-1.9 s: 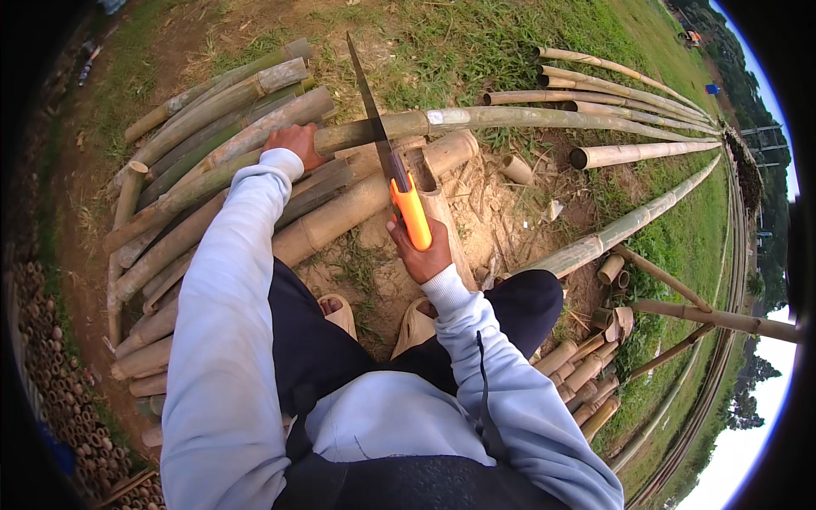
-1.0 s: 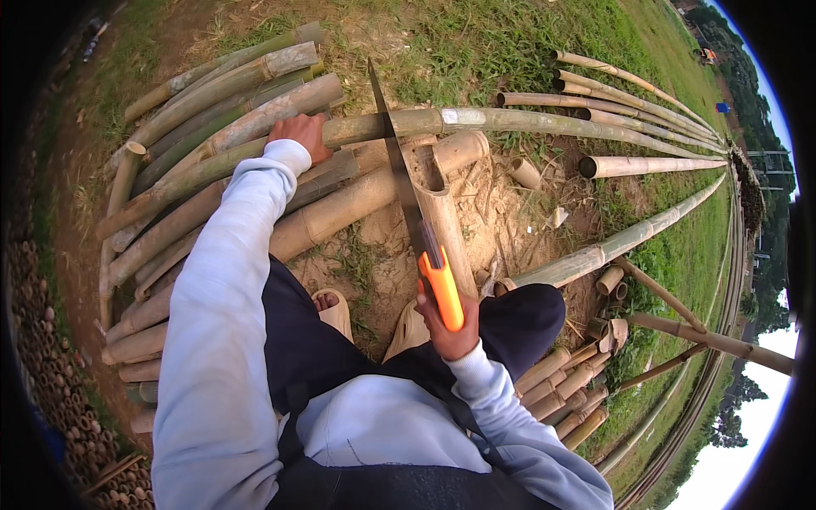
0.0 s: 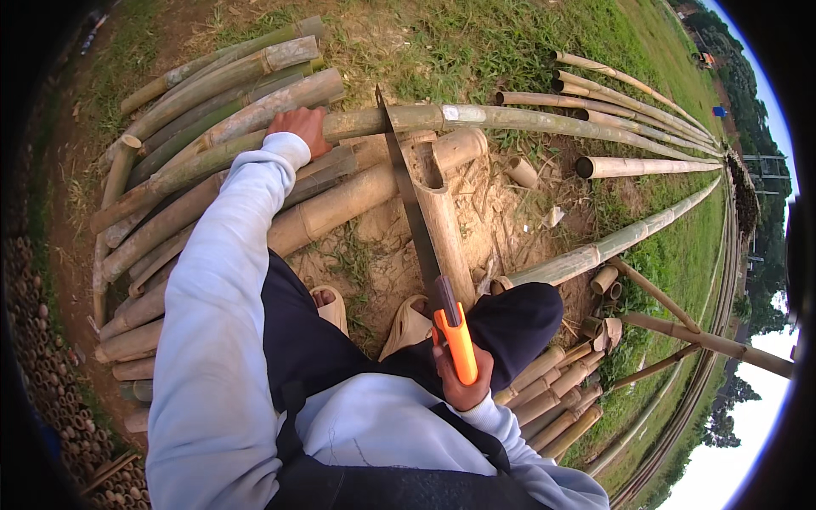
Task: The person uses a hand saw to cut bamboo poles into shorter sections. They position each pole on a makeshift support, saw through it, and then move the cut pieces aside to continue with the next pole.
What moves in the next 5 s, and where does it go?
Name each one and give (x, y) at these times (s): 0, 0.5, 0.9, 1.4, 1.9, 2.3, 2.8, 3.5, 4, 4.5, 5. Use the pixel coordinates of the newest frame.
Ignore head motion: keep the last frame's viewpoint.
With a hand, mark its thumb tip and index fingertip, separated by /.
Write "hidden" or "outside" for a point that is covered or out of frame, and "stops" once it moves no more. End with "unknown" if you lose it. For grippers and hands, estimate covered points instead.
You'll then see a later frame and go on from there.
hand saw with orange handle: (431, 270) (425, 259) (401, 181) (406, 184) (407, 144) (408, 156) (410, 194) (401, 134) (402, 147) (406, 188) (413, 238)
long green bamboo pole: (491, 117) (490, 115) (491, 114) (492, 114) (499, 119) (498, 119) (496, 116) (499, 116) (466, 116) (492, 117) (488, 116)
right hand: (431, 342)/(435, 328) (422, 328)/(424, 316) (392, 256)/(399, 265) (405, 264)/(409, 257) (404, 220)/(411, 226) (407, 227)/(415, 233) (414, 264)/(419, 267) (399, 206)/(406, 214) (413, 226)/(413, 231) (412, 261)/(415, 259) (416, 307)/(420, 309)

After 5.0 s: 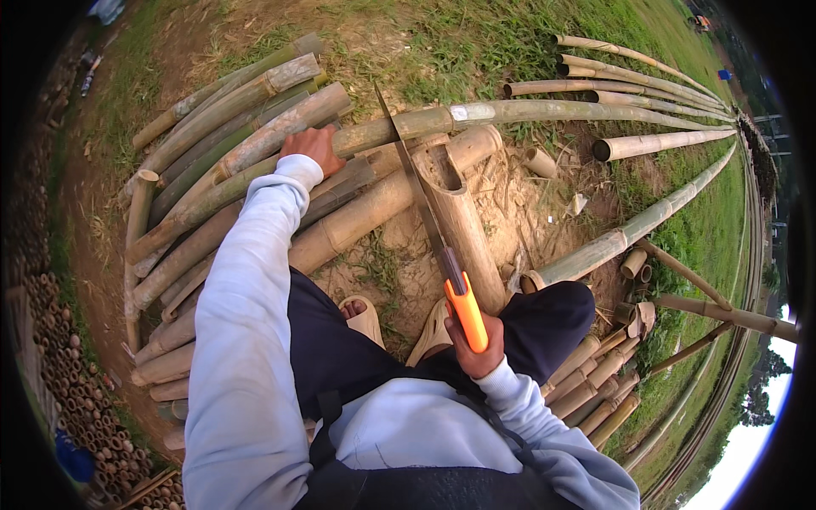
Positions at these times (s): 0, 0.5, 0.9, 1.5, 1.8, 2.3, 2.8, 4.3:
hand saw with orange handle: (436, 242) (445, 271) (413, 180) (465, 184) (480, 181) (531, 162) (612, 175) (620, 173)
long green bamboo pole: (497, 111) (499, 111) (547, 111) (547, 111) (547, 111) (547, 111) (606, 118) (477, 151)
short green bamboo section: hidden hidden (251, 168) (172, 289) (176, 368) (180, 393) stops
left hand: (339, 161)/(330, 132) (336, 160)/(325, 131) (327, 154)/(316, 126) (246, 238)/(231, 200) (227, 341)/(213, 316) (242, 312)/(220, 287) (462, 125)/(458, 90) (236, 217)/(225, 210)
right hand: (445, 310)/(450, 312) (448, 340)/(450, 335) (417, 250)/(423, 245) (490, 283)/(487, 296) (502, 271)/(500, 277) (537, 248)/(537, 251) (579, 232)/(576, 232) (580, 233)/(589, 222)

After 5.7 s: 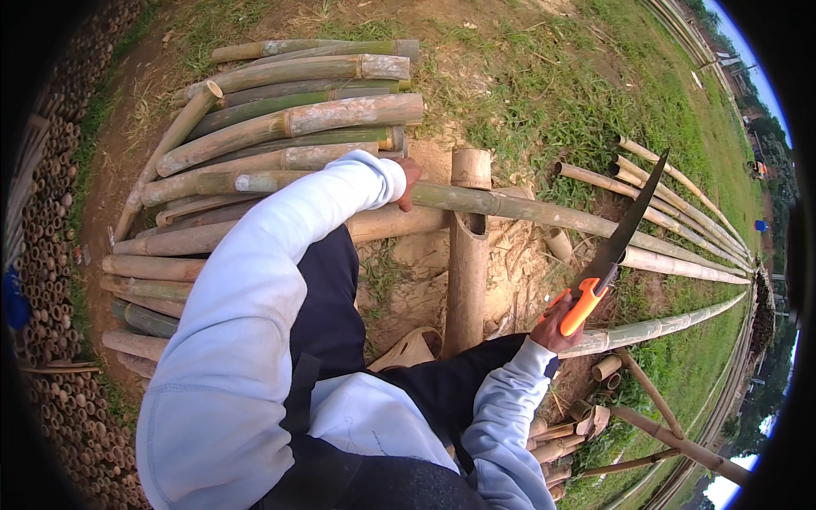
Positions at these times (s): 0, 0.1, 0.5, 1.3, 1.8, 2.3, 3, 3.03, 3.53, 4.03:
long green bamboo pole: (491, 204) (491, 203) (500, 207) (519, 180) (497, 176) stops
thin tan split bamboo stick: (204, 204) (204, 204) (204, 204) (204, 204) (204, 204) (263, 190) (269, 204) (267, 204) (307, 189) (350, 160)
left hand: (403, 210)/(408, 182) (401, 210)/(402, 187) (400, 207)/(407, 180) (401, 169)/(418, 144) (385, 188)/(394, 166) (372, 181)/(374, 171) (369, 210)/(365, 187) (369, 210)/(365, 187) (447, 220)/(443, 189) (486, 205)/(481, 181)

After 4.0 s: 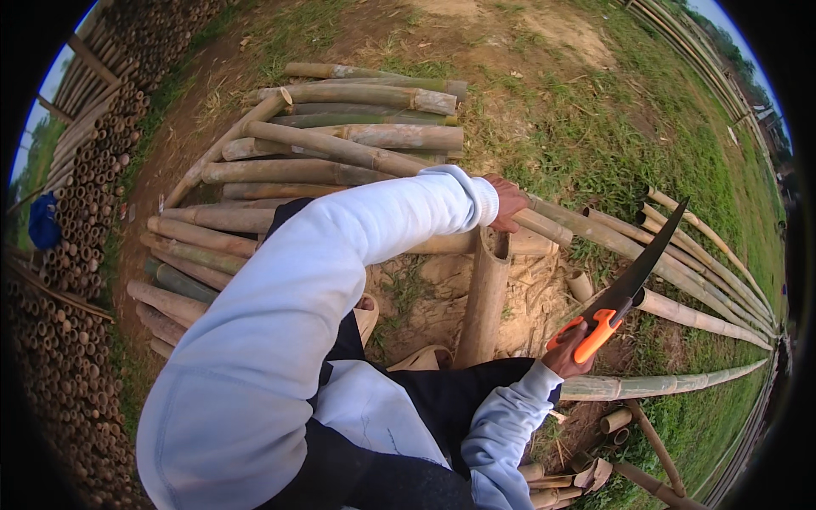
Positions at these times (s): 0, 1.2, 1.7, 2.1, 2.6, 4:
hand saw with orange handle: (629, 286) (630, 283) (620, 274) (599, 257) (558, 243) (481, 278)
long green bamboo pole: (555, 214) (555, 214) (578, 220) (568, 233) (578, 222) (562, 214)
thin tan split bamboo stick: (395, 163) (401, 159) (399, 159) (363, 178) (344, 156) (352, 158)
left hand: (511, 229)/(510, 209) (505, 206)/(500, 182) (488, 210)/(487, 191) (471, 223)/(471, 208) (428, 195)/(428, 174) (427, 197)/(426, 177)
right hand: (583, 324)/(580, 324) (580, 324)/(580, 321) (574, 315)/(570, 316) (555, 306)/(563, 303) (521, 307)/(528, 303) (452, 343)/(455, 349)

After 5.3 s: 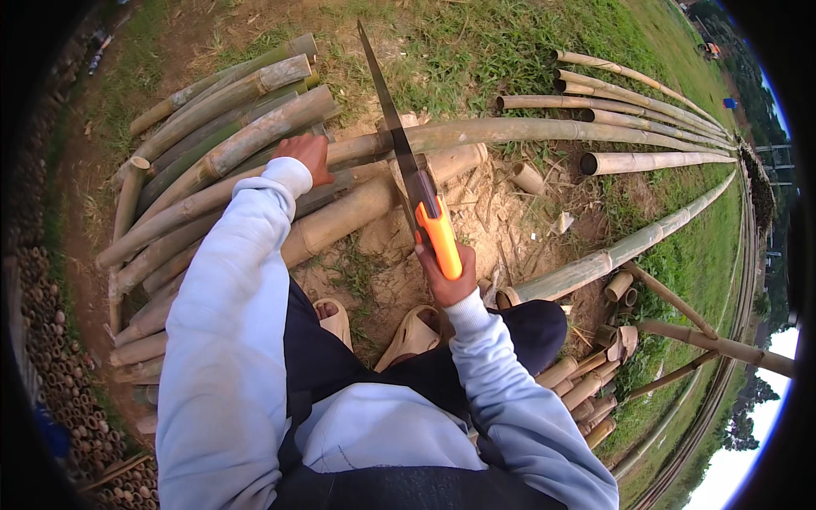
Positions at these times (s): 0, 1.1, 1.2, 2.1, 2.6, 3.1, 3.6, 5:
hand saw with orange handle: (411, 172) (400, 154) (400, 153) (419, 238) (412, 208) (409, 181) (401, 154) (430, 272)
thin tan split bamboo stick: (227, 190) (303, 204) stops
left hand: (325, 178)/(312, 161) (335, 176)/(319, 132) (332, 178)/(319, 139) (326, 175)/(313, 152) (325, 175)/(315, 153) (328, 179)/(320, 153) (328, 171)/(318, 146) (336, 145)/(315, 162)
right hand: (419, 259)/(423, 263) (405, 223)/(412, 212) (406, 222)/(410, 216) (427, 317)/(430, 317) (421, 288)/(425, 286) (418, 267)/(422, 267) (412, 236)/(415, 236) (439, 343)/(440, 333)

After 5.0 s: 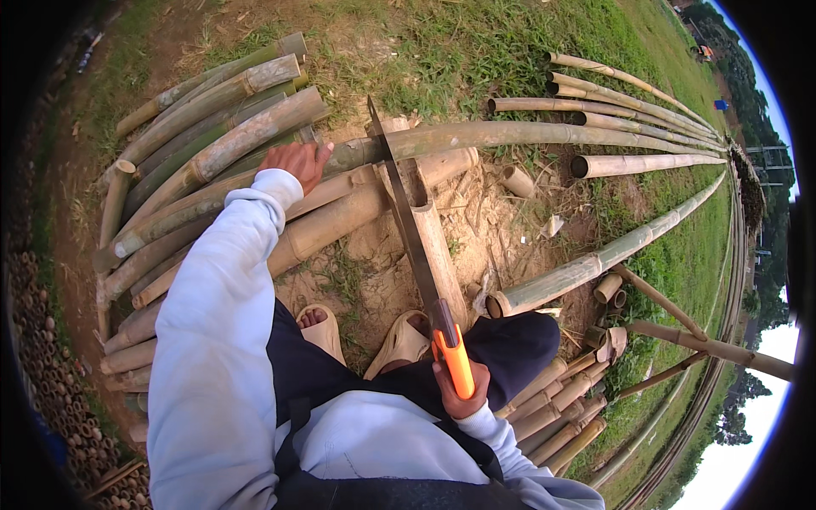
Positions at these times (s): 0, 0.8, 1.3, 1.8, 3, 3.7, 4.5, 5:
hand saw with orange handle: (425, 278) (378, 161) (407, 270) (366, 154) (379, 165) (384, 168) (395, 221) (389, 191)
long green bamboo pole: (469, 134) (461, 131) (460, 136) (551, 162) (551, 162) (468, 144) (474, 145) (486, 147)
thin tan split bamboo stick: (303, 204) (303, 204) (303, 204) (303, 204) (175, 284) (270, 255) stops
left hand: (330, 144)/(308, 161) (318, 143)/(296, 161) (314, 148)/(294, 165) (319, 188)/(306, 176) (317, 233)/(319, 220) (301, 140)/(277, 160) (288, 145)/(272, 162) (287, 142)/(270, 158)
right hand: (433, 349)/(434, 339) (385, 230)/(391, 228) (413, 345)/(417, 339) (372, 228)/(381, 221) (380, 230)/(387, 229) (387, 236)/(393, 242) (404, 299)/(409, 298) (395, 274)/(400, 271)

